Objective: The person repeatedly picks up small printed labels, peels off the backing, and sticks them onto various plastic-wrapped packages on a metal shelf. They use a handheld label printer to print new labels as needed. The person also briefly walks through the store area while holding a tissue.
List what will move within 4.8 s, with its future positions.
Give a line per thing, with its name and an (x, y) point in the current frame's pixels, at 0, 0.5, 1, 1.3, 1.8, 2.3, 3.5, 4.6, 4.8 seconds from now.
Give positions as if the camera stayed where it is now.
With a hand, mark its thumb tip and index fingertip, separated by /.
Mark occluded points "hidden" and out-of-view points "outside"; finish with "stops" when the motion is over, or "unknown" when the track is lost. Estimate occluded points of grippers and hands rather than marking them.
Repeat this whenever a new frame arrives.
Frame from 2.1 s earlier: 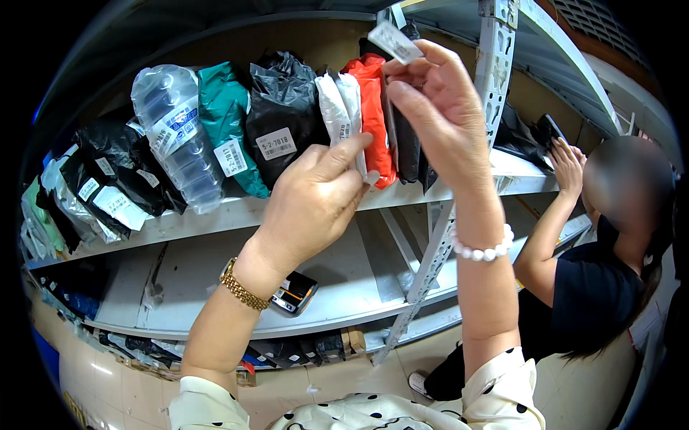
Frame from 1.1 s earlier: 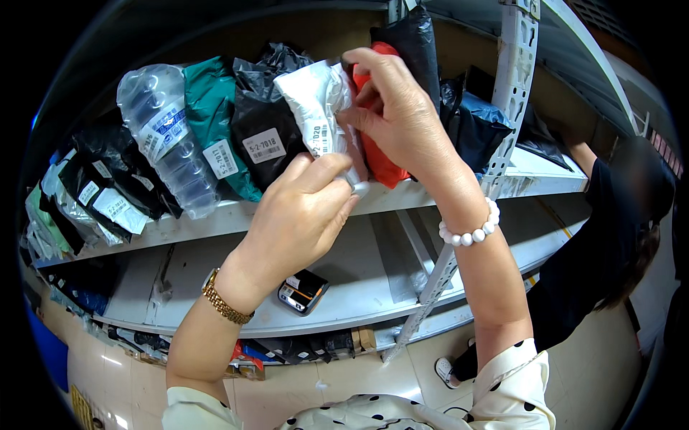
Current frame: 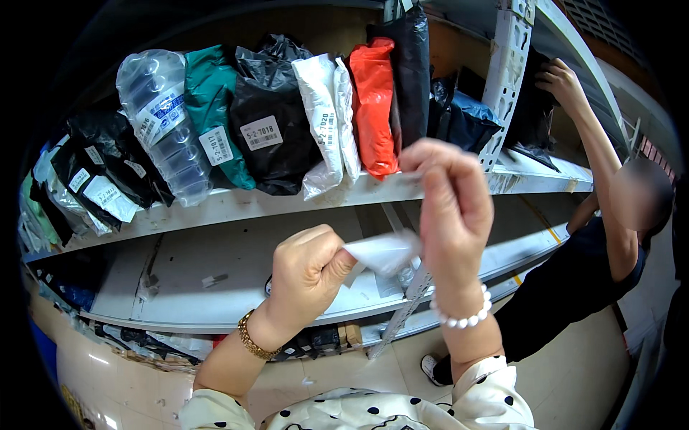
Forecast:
white label backing strip: (381, 253) (358, 285) (360, 246) (371, 265) (392, 265) (385, 294) (410, 123) (405, 125) (403, 125)
barcode label 5-2-7022: (409, 175) (376, 136) stops
barcode label 5-2-7023: hidden hidden (368, 268) (375, 276) (404, 266) (463, 173) (453, 39) (421, 73) (410, 79)
red plastic package: (374, 107) (374, 107) (374, 107) (374, 107) (374, 107) (374, 107) (378, 99) (368, 94) (367, 95)
left hand: (368, 254)/(332, 264) (349, 280)/(323, 289) (338, 244)/(339, 229) (356, 290)/(369, 236) (387, 280)/(387, 270) (378, 293)/(365, 296) (405, 103)/(390, 102) (385, 112)/(373, 124) (385, 115)/(371, 125)
right hand: (412, 178)/(410, 171) (375, 138)/(360, 104) (368, 280)/(370, 272) (376, 284)/(384, 278) (398, 273)/(409, 262) (466, 184)/(474, 167) (422, 88)/(462, 43) (427, 70)/(413, 67) (407, 73)/(400, 73)

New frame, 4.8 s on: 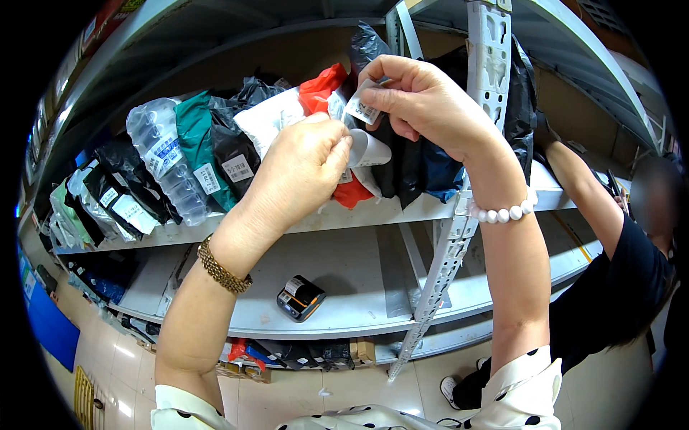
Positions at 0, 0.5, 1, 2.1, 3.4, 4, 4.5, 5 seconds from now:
white label backing strip: (367, 149) (360, 156) (361, 168) (363, 232) hidden hidden hidden hidden
barcode label 5-2-7023: (365, 102) (347, 110) (335, 114) hidden hidden hidden hidden hidden
red plastic package: (328, 124) (326, 117) (322, 117) (336, 154) stops
left hand: (345, 142)/(337, 153) (342, 145)/(333, 153) (341, 155)/(335, 163) (366, 238)/(350, 249) (282, 402)/(284, 407) (247, 293)/(247, 283) (309, 321)/(283, 288) (317, 318)/(287, 291)
right hand: (358, 97)/(356, 98) (347, 113)/(346, 82) (350, 123)/(346, 100) (386, 209)/(383, 202) (393, 316)/(387, 313) (384, 388)/(380, 384) (359, 383)/(357, 380) (324, 321)/(325, 314)

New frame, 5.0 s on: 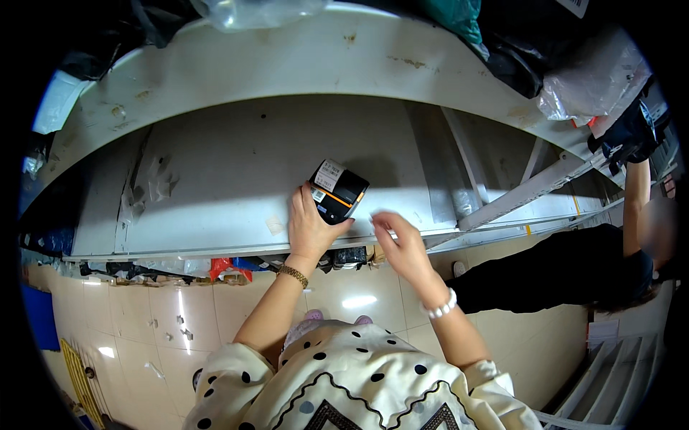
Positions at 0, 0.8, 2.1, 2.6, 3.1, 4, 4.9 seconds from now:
black and orange label printer: (337, 191) (335, 192) (417, 199) stops
white label backing strip: (328, 174) (342, 180) (452, 253) (460, 269) (463, 278) (470, 290) (451, 304)
barcode label 5-2-7025: hidden hidden (452, 249) (463, 256) (473, 263) (582, 225) (626, 105)
left hand: (347, 219)/(306, 182) (350, 217)/(314, 181) (448, 264)/(450, 262) (458, 266)/(459, 272) (468, 263)/(465, 274) (475, 269)/(479, 264) (457, 281)/(460, 282)
right hand: (376, 229)/(375, 219) (349, 162)/(356, 163) (466, 243)/(466, 237) (470, 265)/(467, 255) (482, 269)/(494, 255) (581, 227)/(596, 225) (615, 89)/(630, 76)

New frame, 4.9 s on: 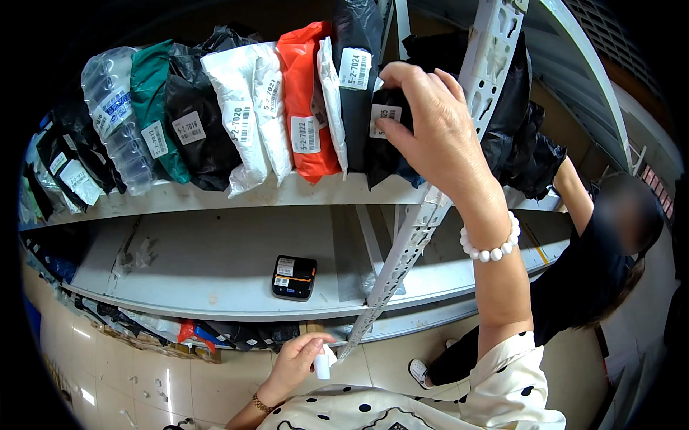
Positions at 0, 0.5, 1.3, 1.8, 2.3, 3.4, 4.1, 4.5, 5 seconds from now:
white label backing strip: (323, 362) (317, 315) (345, 304) (365, 307) (372, 329) (395, 300) (413, 336) (352, 357) (290, 386)
barcode label 5-2-7026: hidden hidden hidden (367, 305) (417, 138) (428, 136) stops
barcode label 5-2-7027: hidden hidden hidden hidden hidden (399, 299) (485, 150) (490, 144) (490, 144)
left hand: (319, 339)/(333, 344) (266, 300)/(312, 289) (349, 315)/(350, 295) (371, 318)/(355, 318) (368, 339)/(353, 336) (402, 306)/(397, 304) (413, 334)/(401, 336) (345, 355)/(342, 356) (286, 381)/(295, 381)
right hand: (387, 113)/(384, 86) (412, 143)/(424, 112) (362, 307)/(368, 302) (377, 315)/(380, 306) (429, 130)/(432, 130) (413, 307)/(416, 301) (487, 146)/(491, 145) (492, 133)/(525, 96) (445, 273)/(460, 253)

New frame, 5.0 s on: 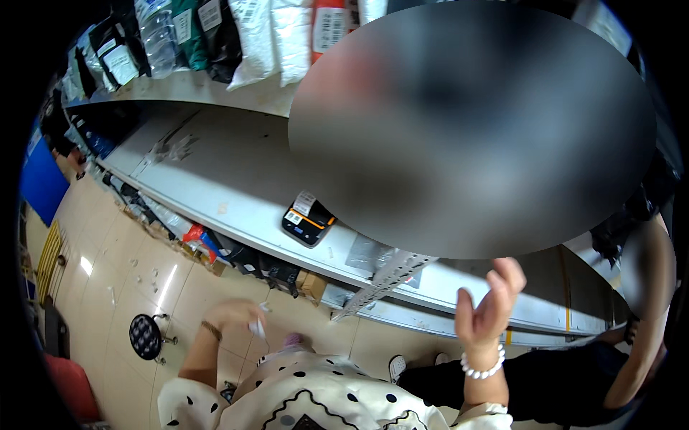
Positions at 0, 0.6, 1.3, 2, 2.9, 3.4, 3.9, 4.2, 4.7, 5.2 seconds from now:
black and orange label printer: (308, 218) (306, 210) (319, 269) (451, 356) (434, 384) (424, 397) (430, 405) (428, 401) (424, 400) (423, 405)
long strip of printed labels: (304, 202) (304, 200) (319, 248) (443, 338) (439, 374) (432, 385) (439, 392) (438, 387) (434, 388) (431, 392)
left hand: (255, 319)/(264, 323) (325, 243)/(294, 208) (312, 315)/(296, 257) (398, 346)/(400, 327) (419, 353)/(414, 330) (416, 361)/(411, 339) (421, 366)/(417, 344) (419, 363)/(415, 341) (415, 361)/(412, 339) (414, 366)/(411, 342)
right hand: (464, 287)/(492, 272) (399, 322)/(412, 304) (345, 304)/(340, 283) (451, 348)/(434, 332) (435, 341)/(434, 336) (429, 351)/(432, 348) (436, 355)/(438, 353) (433, 354)/(439, 352) (430, 355)/(436, 352) (431, 359)/(433, 356)

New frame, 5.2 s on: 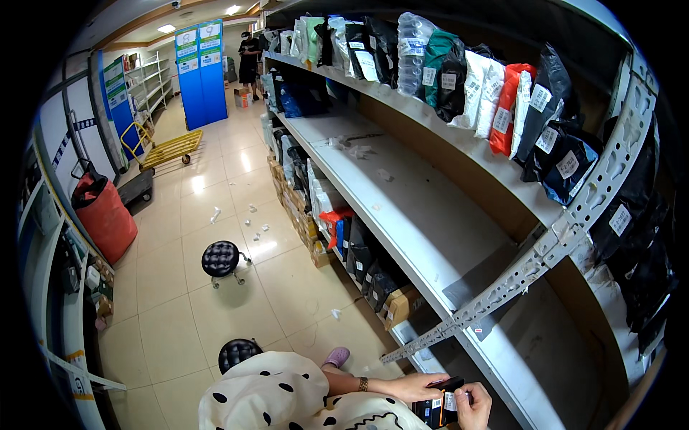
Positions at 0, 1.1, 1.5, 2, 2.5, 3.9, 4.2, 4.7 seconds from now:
black and orange label printer: (439, 404) (459, 406) (462, 404) (466, 401) (502, 344) (517, 324) stops
long strip of printed labels: (451, 401) (468, 398) (469, 398) (467, 400) hidden (431, 349) (423, 350) (450, 340)
left hand: (440, 396)/(448, 380) (451, 392)/(460, 379) (454, 391)/(462, 377) (456, 390)/(463, 376) (501, 338)/(497, 324) (437, 338)/(445, 342) (452, 306)/(462, 310) (452, 339)/(471, 307)
right hand: (459, 392)/(462, 392) (475, 383)/(476, 385) (476, 384)/(475, 385) (479, 391)/(481, 387) outside (419, 370)/(413, 369) (411, 370)/(407, 377) (428, 370)/(439, 358)

